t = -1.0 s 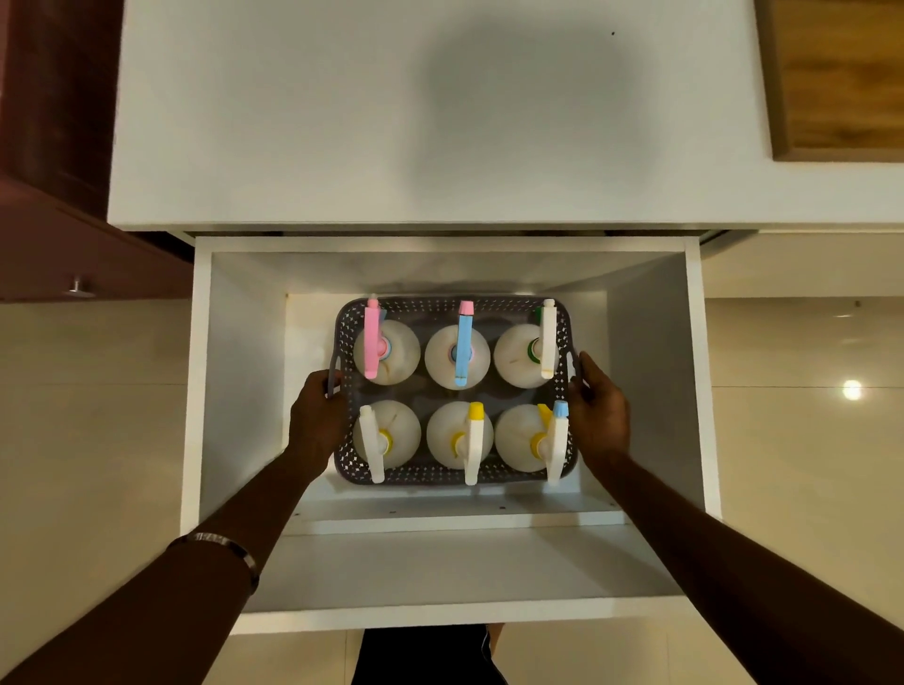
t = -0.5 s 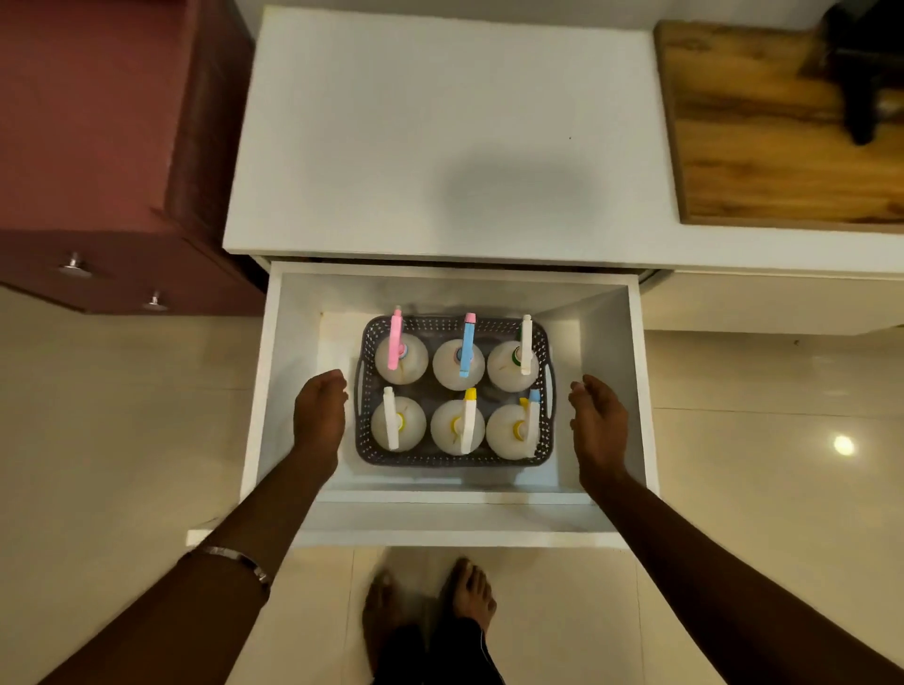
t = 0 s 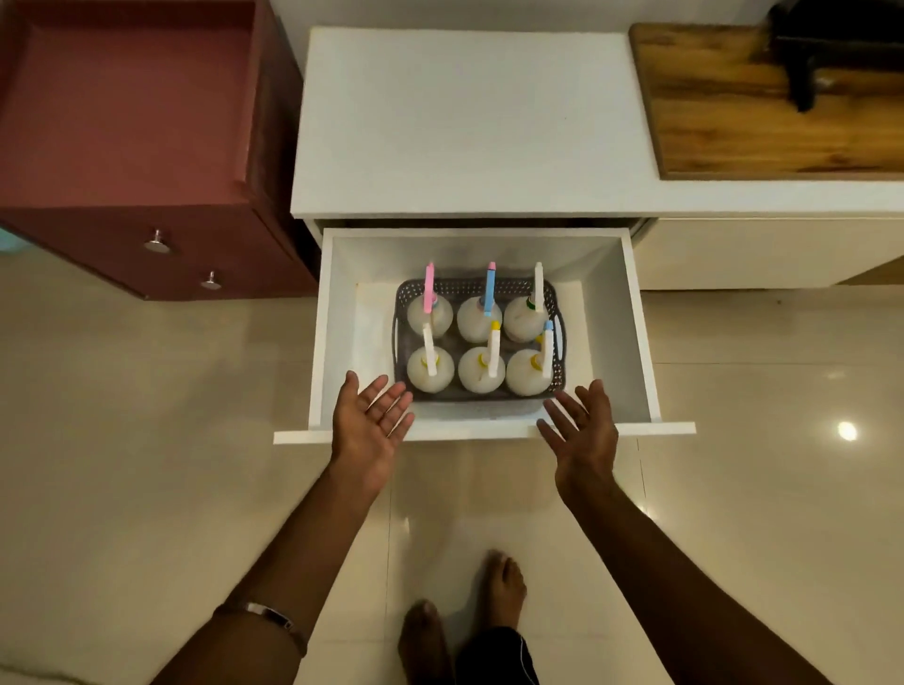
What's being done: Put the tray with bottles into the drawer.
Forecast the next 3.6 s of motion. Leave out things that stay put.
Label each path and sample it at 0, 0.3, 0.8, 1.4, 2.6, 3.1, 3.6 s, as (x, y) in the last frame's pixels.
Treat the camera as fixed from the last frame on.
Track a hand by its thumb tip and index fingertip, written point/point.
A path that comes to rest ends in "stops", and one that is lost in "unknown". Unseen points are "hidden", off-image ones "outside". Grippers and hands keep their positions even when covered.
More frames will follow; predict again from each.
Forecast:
white drawer: (482, 336) (482, 336) (485, 338) (484, 299) (479, 224) (473, 214) (467, 206)
left hand: (357, 373)/(392, 378) (359, 450)/(405, 448) (379, 435)/(422, 437) (386, 366)/(423, 379) (392, 194)/(426, 218) (406, 179)/(428, 214) (409, 175)/(412, 209)
right hand: (589, 383)/(570, 387) (597, 450)/(565, 450) (591, 425)/(557, 436) (589, 361)/(550, 380) (565, 195)/(538, 228) (529, 219)/(532, 211) (518, 209)/(511, 210)

